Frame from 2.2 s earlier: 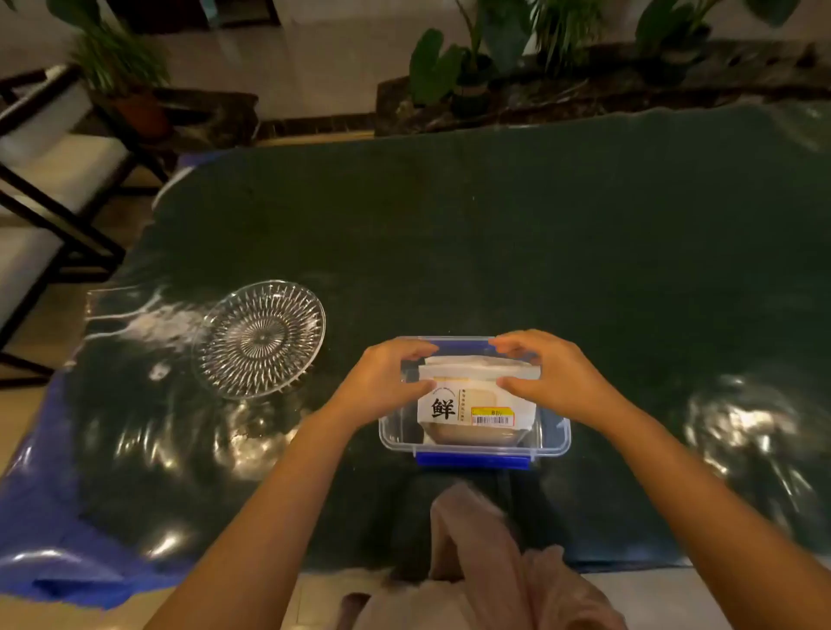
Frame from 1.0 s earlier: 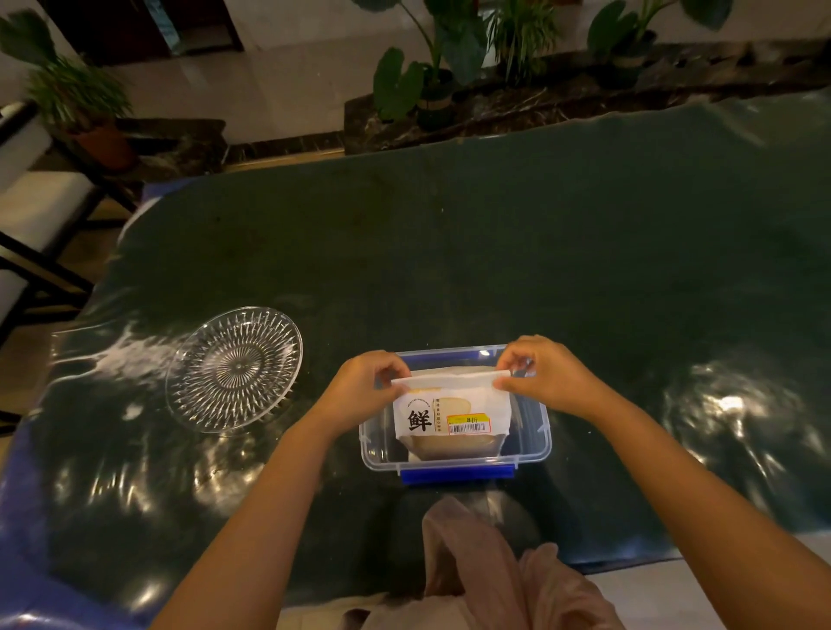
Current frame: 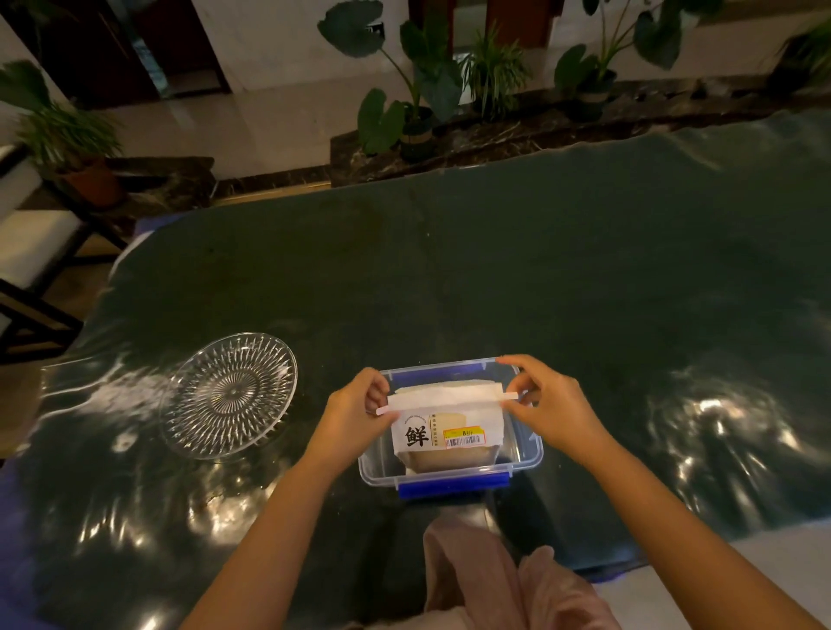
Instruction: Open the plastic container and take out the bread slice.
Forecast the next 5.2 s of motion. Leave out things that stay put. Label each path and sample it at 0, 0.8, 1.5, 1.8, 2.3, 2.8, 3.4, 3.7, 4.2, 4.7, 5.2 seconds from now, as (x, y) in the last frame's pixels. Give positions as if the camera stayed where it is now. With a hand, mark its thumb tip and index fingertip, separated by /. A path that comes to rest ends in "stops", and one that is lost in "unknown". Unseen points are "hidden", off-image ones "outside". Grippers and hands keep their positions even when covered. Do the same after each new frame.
white paper bread bag: (448, 425) (450, 420) (449, 413) (449, 410) (453, 409) (455, 390) (455, 410) (464, 408) (468, 412) (463, 414) (456, 392)
left hand: (398, 412)/(393, 395) (409, 386)/(414, 381) (406, 374)/(409, 377) (406, 364)/(402, 360) (416, 422)/(422, 388) (412, 492)/(421, 468) (387, 458)/(391, 451) (390, 473)/(395, 465) (401, 472)/(409, 463) (400, 466)/(406, 462) (399, 452)/(406, 447)
right hand: (501, 404)/(495, 366) (478, 365)/(477, 368) (473, 368)/(472, 361) (467, 364)/(471, 368) (449, 350)/(460, 364) (465, 305)/(474, 314) (497, 413)/(490, 404) (459, 420)/(443, 400) (438, 430)/(433, 417) (418, 411)/(430, 419) (419, 405)/(417, 375)

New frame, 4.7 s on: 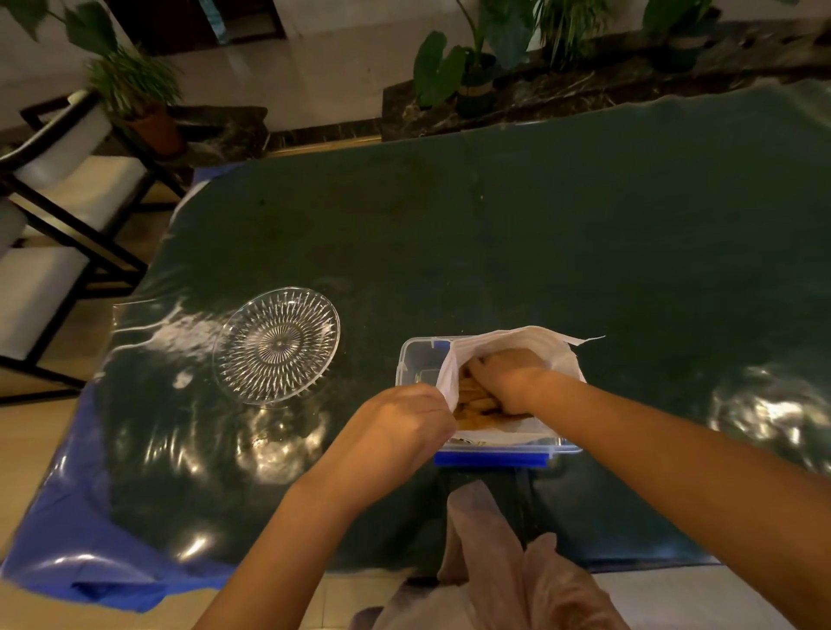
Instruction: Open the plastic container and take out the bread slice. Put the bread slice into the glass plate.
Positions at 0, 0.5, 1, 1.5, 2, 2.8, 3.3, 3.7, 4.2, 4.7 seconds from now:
white paper bread bag: (504, 388) (498, 365) (493, 388) (488, 396) stops
bread slice with pointed corner: hidden hidden hidden hidden (390, 252) (228, 312) (275, 294) (278, 303) (289, 311) (270, 297)
bread slice: hidden hidden hidden hidden (373, 264) (192, 363) (215, 323) (240, 332) (251, 339) (256, 334)
bread slice: hidden hidden (503, 332) (416, 242) (311, 314) (127, 387) (165, 343) (196, 349) (209, 353) (216, 351)
left hand: (441, 438)/(448, 434) (441, 423)/(449, 420) (430, 355)/(422, 309) (384, 252)/(394, 252) (286, 324)/(314, 317) (102, 390)/(131, 386) (132, 344)/(158, 342) (163, 347)/(190, 348) (171, 347)/(199, 349) (189, 348)/(209, 346)
right hand: (460, 382)/(472, 391) (464, 377)/(464, 347) (536, 303)/(532, 275) (476, 235)/(452, 191) (373, 251)/(347, 264) (240, 304)/(225, 283) (284, 287)/(274, 275) (290, 297)/(283, 287) (304, 301)/(302, 276) (257, 317)/(253, 320)

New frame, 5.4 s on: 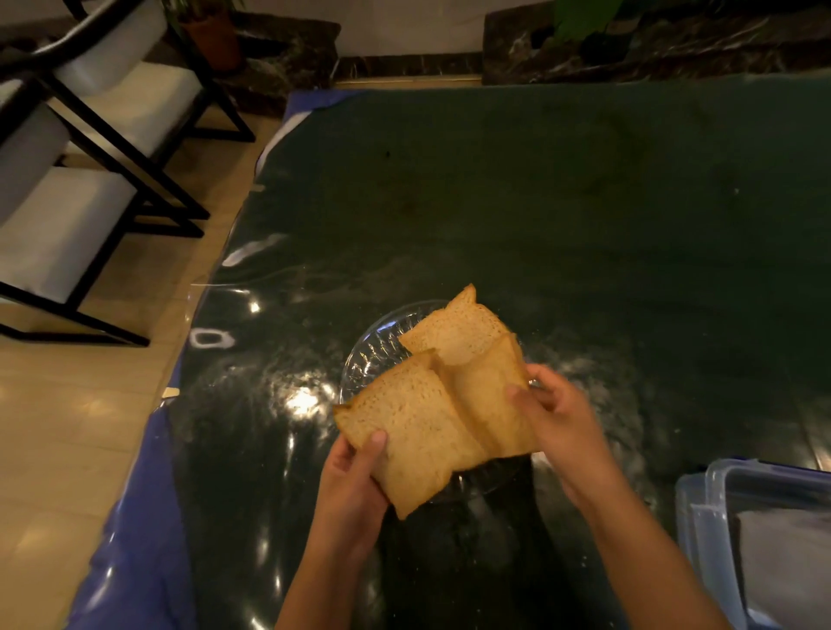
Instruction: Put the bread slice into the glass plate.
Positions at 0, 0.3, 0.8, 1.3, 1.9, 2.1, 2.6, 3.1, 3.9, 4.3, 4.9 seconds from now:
bread slice: (495, 399) (504, 401) (500, 421) (498, 415) (510, 409) stops
bread slice: hidden hidden hidden hidden hidden hidden (451, 445) (434, 442) (424, 457) (420, 451) (411, 441)
bread slice: (410, 431) (345, 426) (345, 433) (354, 437) (393, 455) (391, 460) (389, 458) (342, 449) (292, 438) stops
left hand: (374, 433)/(372, 407) (314, 436)/(317, 406) (315, 443)/(318, 413) (323, 446)/(325, 415) (362, 458)/(373, 422) (362, 458)/(378, 429) (361, 450)/(357, 434) (308, 438)/(305, 440) (257, 431)/(258, 422) (263, 431)/(265, 421) (263, 432)/(267, 423)
right hand: (511, 382)/(504, 367) (533, 380)/(529, 365) (531, 398)/(530, 380) (536, 389)/(538, 371) (454, 425)/(453, 400) (439, 438)/(424, 433) (438, 445)/(434, 433) (445, 432)/(442, 414) (450, 429)/(448, 407) (449, 428)/(448, 409) (437, 429)/(445, 417)

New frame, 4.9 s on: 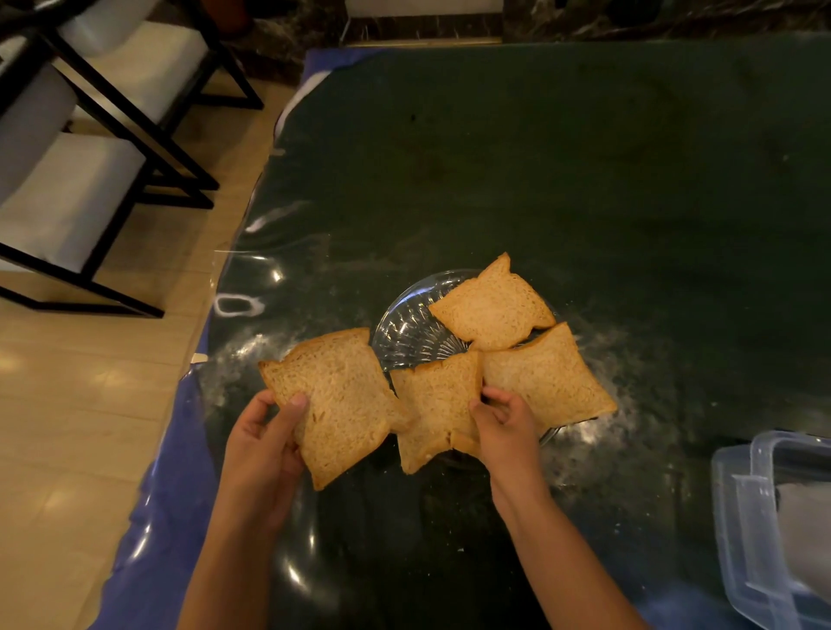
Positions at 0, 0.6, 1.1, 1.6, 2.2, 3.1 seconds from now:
bread slice: (335, 404) (335, 402) (394, 361) (408, 340) stops
left hand: (300, 396)/(304, 387) (301, 396)/(307, 381) (356, 360)/(356, 340) (362, 321)/(363, 308) (362, 327)/(361, 312) (356, 339)/(350, 329)
right hand: (470, 398)/(478, 386) (481, 409)/(487, 395) (451, 352)/(449, 342) (457, 337)/(457, 330) (460, 338)/(457, 334) (564, 349)/(566, 335)

